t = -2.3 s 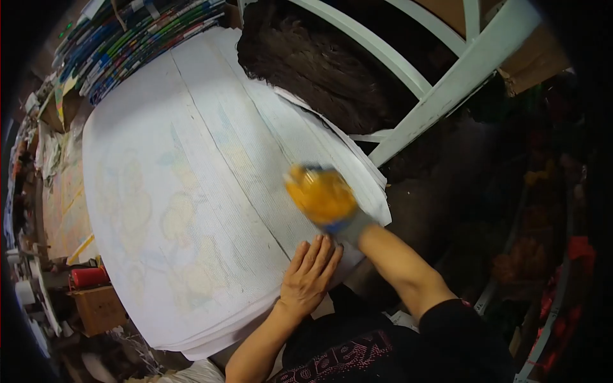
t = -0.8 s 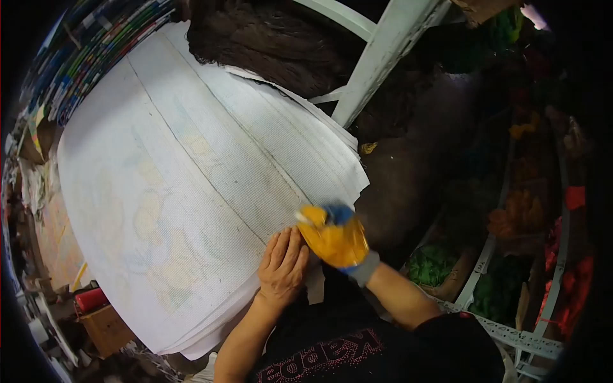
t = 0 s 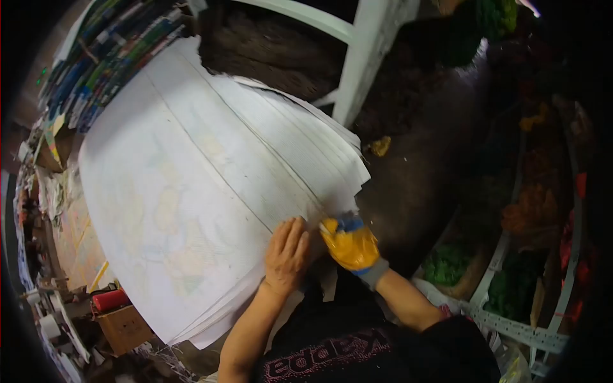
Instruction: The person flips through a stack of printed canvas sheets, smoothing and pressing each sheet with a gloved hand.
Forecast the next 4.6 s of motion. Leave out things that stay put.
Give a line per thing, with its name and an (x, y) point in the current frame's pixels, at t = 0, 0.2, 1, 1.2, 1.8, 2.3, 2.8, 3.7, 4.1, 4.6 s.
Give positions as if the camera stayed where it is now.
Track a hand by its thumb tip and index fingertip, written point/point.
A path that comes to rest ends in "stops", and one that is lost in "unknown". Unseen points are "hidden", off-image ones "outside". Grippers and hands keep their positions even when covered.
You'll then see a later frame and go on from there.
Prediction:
white canvas sheet with faint print: (187, 191) (187, 191) (187, 191) (187, 191) (181, 197) (172, 204) (177, 189) stops
small white chalk-like stick: (324, 228) (324, 227) (301, 205) (292, 208) (262, 217) (235, 225) hidden hidden hidden hidden
left hand: (305, 243)/(306, 233) (296, 246)/(296, 222) (292, 239)/(290, 218) (292, 236)/(290, 217) (289, 270)/(285, 249) (228, 243)/(210, 220) (233, 218)/(217, 195) (234, 219)/(217, 197) (234, 219)/(216, 197) (238, 224)/(222, 204)
right hand: (326, 238)/(323, 228) (329, 238)/(329, 229) (302, 215)/(298, 199) (283, 188)/(281, 177) (300, 173)/(302, 168) (246, 238)/(241, 226) (196, 109)/(198, 102) (201, 105)/(205, 102) (197, 111)/(199, 108) (171, 191)/(162, 181)

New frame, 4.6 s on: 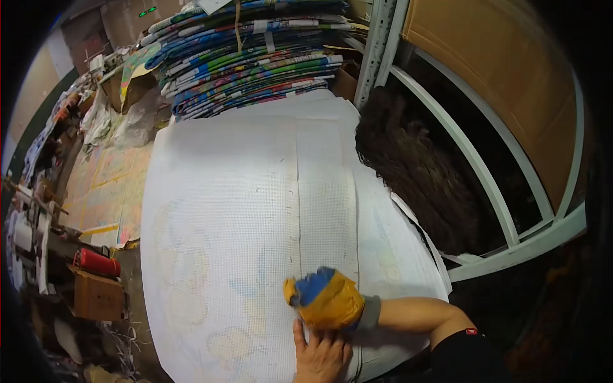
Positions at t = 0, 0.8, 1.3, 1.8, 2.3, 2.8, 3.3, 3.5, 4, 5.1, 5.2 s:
left hand: (346, 341)/(341, 320) (348, 339)/(344, 315) (325, 301)/(311, 277) (307, 269)/(299, 241) (308, 270)/(300, 239) (325, 283)/(323, 254) (358, 298)/(355, 266) stops
right hand: (299, 289)/(292, 273) (292, 261)/(296, 255) (297, 150)/(298, 145) (289, 123)/(289, 122) (303, 172)/(307, 170) (343, 178)/(343, 176) (340, 118)/(342, 118) (349, 145)/(351, 144) (340, 115)/(342, 116) (322, 113)/(323, 113) (306, 113)/(307, 113)

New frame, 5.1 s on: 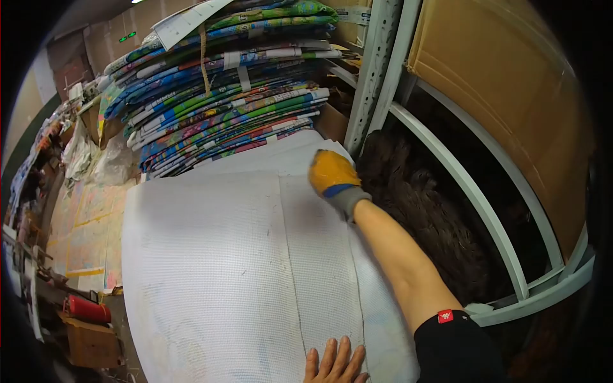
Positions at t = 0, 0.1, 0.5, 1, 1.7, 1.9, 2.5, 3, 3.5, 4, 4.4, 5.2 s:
white canvas sheet with faint print: (244, 285) (244, 285) (244, 285) (244, 285) (244, 285) (244, 285) (244, 285) (244, 285) (244, 285) (244, 285) (244, 285) (241, 317)
small white chalk-like stick: hidden hidden hidden hidden hidden hidden hidden (452, 341) (431, 321) (429, 319) (427, 319) hidden
left hand: (366, 375)/(361, 348) (366, 375)/(361, 347) (366, 376)/(361, 348) (366, 376)/(361, 349) (366, 376)/(362, 346) (366, 377)/(362, 347) (327, 369)/(327, 372) outside (239, 267)/(205, 254) (281, 208)/(256, 191) (200, 358)/(182, 340) outside
right hand: (311, 167)/(312, 165) (292, 170)/(294, 167) (284, 171)/(284, 170) (293, 170)/(292, 167) (257, 206)/(254, 201) (291, 185)/(284, 176) (359, 242)/(356, 240) (454, 345)/(452, 333) (430, 325)/(433, 314) (427, 326)/(431, 316) (427, 323)/(430, 312) outside

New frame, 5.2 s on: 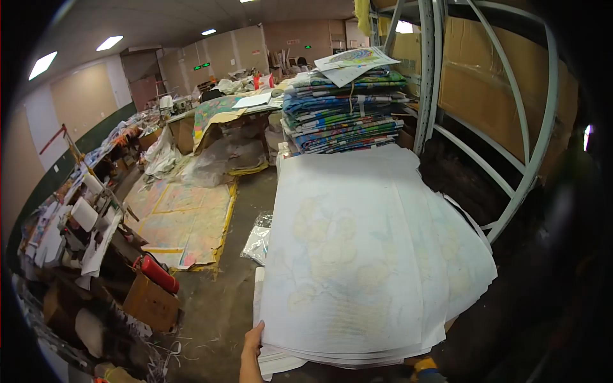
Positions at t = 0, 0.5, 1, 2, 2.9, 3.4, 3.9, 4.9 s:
white canvas sheet with faint print: (347, 254) (385, 266) (370, 255) (352, 207) (341, 197) (339, 195) (341, 195) (342, 182)
left hand: (261, 321)/(265, 327) (382, 374)/(378, 374) (294, 302)/(301, 298) (305, 210)/(304, 210) (305, 211)/(306, 210) (305, 209)/(307, 209) (305, 209)/(307, 211) (304, 212)/(305, 215)
right hand: (424, 356)/(426, 350) (463, 323)/(462, 320) outside/(458, 382) (322, 212)/(324, 204) (312, 183)/(315, 182) (306, 192)/(308, 188) (315, 164)/(318, 164) (320, 167)/(323, 165)

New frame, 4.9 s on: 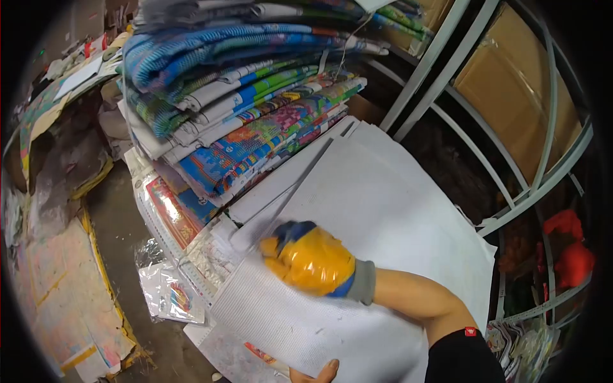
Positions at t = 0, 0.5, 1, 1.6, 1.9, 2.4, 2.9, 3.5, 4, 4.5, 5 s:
white canvas sheet with faint print: (359, 259) (358, 247) (358, 237) (373, 290) (370, 291) (367, 297) (371, 301) (360, 296) (360, 298) (356, 300) (356, 306)

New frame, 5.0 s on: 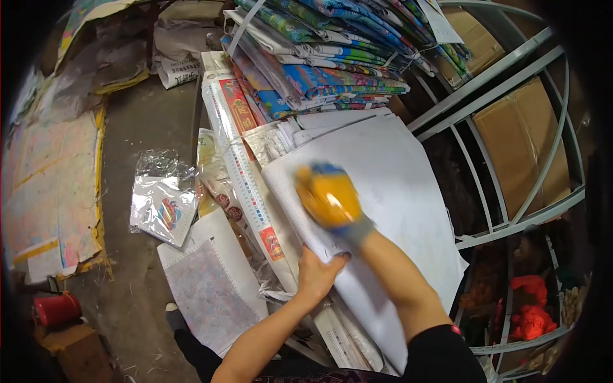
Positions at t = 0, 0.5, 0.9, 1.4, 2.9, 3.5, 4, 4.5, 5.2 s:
white canvas sheet with faint print: (369, 225) (363, 232) (363, 232) (363, 219) (418, 186) (398, 227) (424, 241) (461, 267) (478, 221)
small white chalk-like stick: hidden hidden hidden hidden (418, 211) (423, 213) (437, 342) (433, 360) hidden
left hand: (343, 256)/(321, 237) (342, 258)/(320, 236) (343, 257)/(322, 236) (343, 257)/(319, 237) (421, 198)/(423, 177) (302, 256)/(309, 242) (379, 254)/(371, 235) (427, 232)/(406, 223) (455, 188)/(461, 157)
right hand: (301, 190)/(305, 184) (309, 235)/(309, 225) (304, 238)/(300, 226) (299, 207)/(302, 205) (417, 213)/(418, 210) (426, 217)/(425, 215) (433, 345)/(439, 337) (429, 362)/(438, 352) (465, 280)/(472, 272)

